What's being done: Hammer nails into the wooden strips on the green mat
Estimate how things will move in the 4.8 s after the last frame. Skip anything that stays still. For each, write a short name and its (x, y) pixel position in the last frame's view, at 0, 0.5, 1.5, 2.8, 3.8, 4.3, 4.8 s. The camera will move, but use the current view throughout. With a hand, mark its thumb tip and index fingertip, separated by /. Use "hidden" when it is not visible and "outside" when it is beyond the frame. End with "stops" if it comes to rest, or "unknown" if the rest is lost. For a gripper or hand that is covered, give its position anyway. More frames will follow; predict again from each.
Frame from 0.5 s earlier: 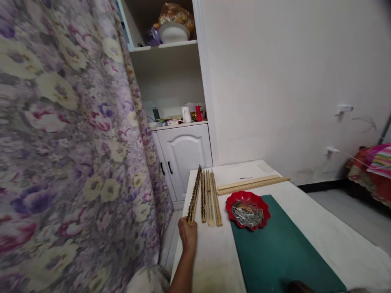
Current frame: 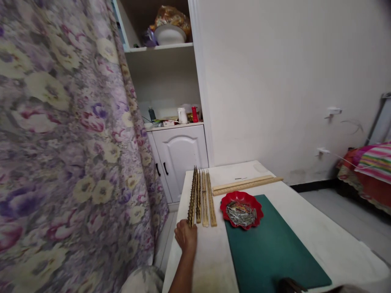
claw hammer with black handle: hidden hidden (303, 225) (297, 212) (297, 225) (296, 219) (302, 223)
left hand: (192, 225)/(187, 222) (190, 234)/(180, 229) (232, 186)/(233, 185) (255, 179)/(256, 180) (233, 184)/(234, 185) (235, 186)/(236, 184) (238, 179)/(240, 176)

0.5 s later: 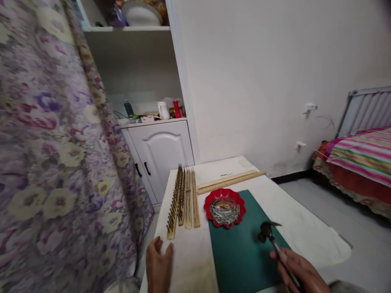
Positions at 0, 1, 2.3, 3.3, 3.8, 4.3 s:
claw hammer with black handle: hidden (281, 220) (276, 208) (276, 221) (275, 216) (281, 219)
left hand: (169, 242)/(159, 237) (216, 185)/(218, 184) (239, 176)/(241, 177) (217, 183)/(219, 184) (219, 185)/(221, 182) (222, 177)/(224, 174)

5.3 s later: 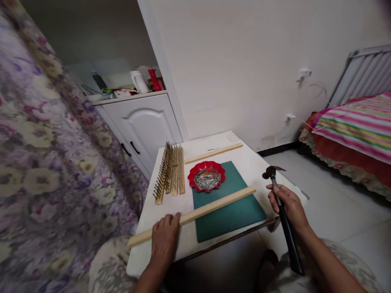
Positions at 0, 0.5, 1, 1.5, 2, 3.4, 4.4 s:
claw hammer with black handle: (283, 216) (279, 217) (273, 211) (271, 210) (270, 207) (278, 215) (274, 217)
wooden strip with rows of holes: (197, 214) (201, 215) (198, 217) (190, 220) stops
left hand: (172, 227)/(180, 214) (180, 232)/(188, 215) (196, 219)/(201, 211) (195, 211)/(197, 204) (206, 173)/(206, 175) (237, 189)/(239, 192) (243, 185)/(243, 189)
right hand: (274, 187)/(268, 188) (266, 188)/(260, 190) (260, 186)/(255, 188) (258, 188)/(254, 189) (258, 186)/(253, 188) (260, 188)/(258, 193) (256, 191)/(259, 200)

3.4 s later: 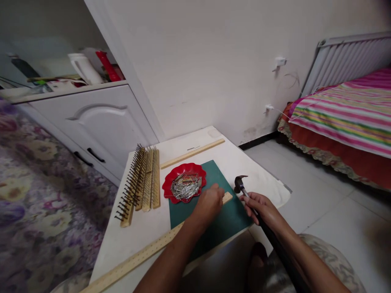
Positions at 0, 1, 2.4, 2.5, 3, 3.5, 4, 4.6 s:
claw hammer with black handle: (265, 228) (261, 230) (252, 225) (252, 225) (249, 221) stops
left hand: (219, 198)/(222, 200) (226, 191)/(227, 195) (226, 193)/(227, 197) (226, 193)/(227, 197) (225, 196)/(227, 197) (192, 187)/(193, 189) (193, 184)/(194, 186) (194, 183)/(194, 186)
right hand: (243, 196)/(242, 201) (239, 201)/(243, 209) (234, 196)/(231, 201) (234, 197)/(231, 200) (236, 199)/(232, 200) stops

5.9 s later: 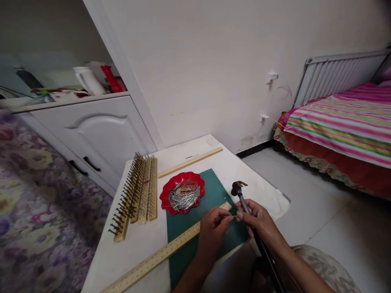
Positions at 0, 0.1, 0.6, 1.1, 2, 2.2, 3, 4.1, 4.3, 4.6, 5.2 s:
steel nail: (234, 216) (234, 216) (221, 206) (224, 205) hidden hidden (227, 205) stops
steel nail: hidden hidden hidden hidden hidden hidden hidden hidden (197, 190) (212, 202) (220, 201)
left hand: (231, 218)/(231, 221) (231, 216)/(231, 217) (223, 207)/(224, 208) (225, 205)/(227, 208) (226, 206)/(226, 213) (225, 206)/(226, 212) (193, 196)/(192, 197) (193, 194)/(195, 194) (196, 192)/(198, 194) (214, 203)/(214, 203) (222, 203)/(223, 205)
right hand: (238, 212)/(238, 207) (238, 211)/(238, 207) (244, 205)/(243, 206) (245, 205)/(242, 208) (240, 212)/(235, 216) (240, 212)/(235, 218) (242, 209)/(238, 213) (241, 210)/(237, 215) (240, 209)/(237, 214) (244, 206)/(238, 209) (244, 208)/(238, 210)

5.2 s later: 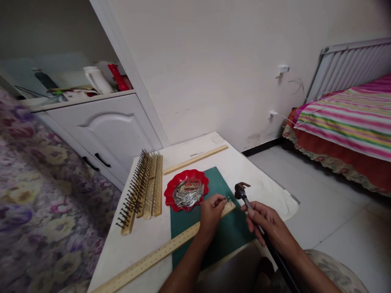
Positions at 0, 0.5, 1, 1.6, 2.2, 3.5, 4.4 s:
claw hammer with black handle: (263, 234) (262, 235) (253, 237) (254, 235) (254, 232) (257, 233) (263, 231)
steel nail: hidden hidden hidden hidden hidden (237, 214) (222, 205)
left hand: (225, 201)/(226, 203) (226, 202)/(228, 204) (225, 204)/(227, 205) (225, 204)/(227, 205) (194, 194)/(195, 195) (231, 216)/(234, 221) (222, 206)/(223, 209)
right hand: (248, 208)/(242, 210) (247, 209)/(241, 212) (237, 211)/(234, 215) (238, 209)/(234, 213) (242, 209)/(237, 212) (241, 207)/(241, 205) (248, 203)/(246, 204)

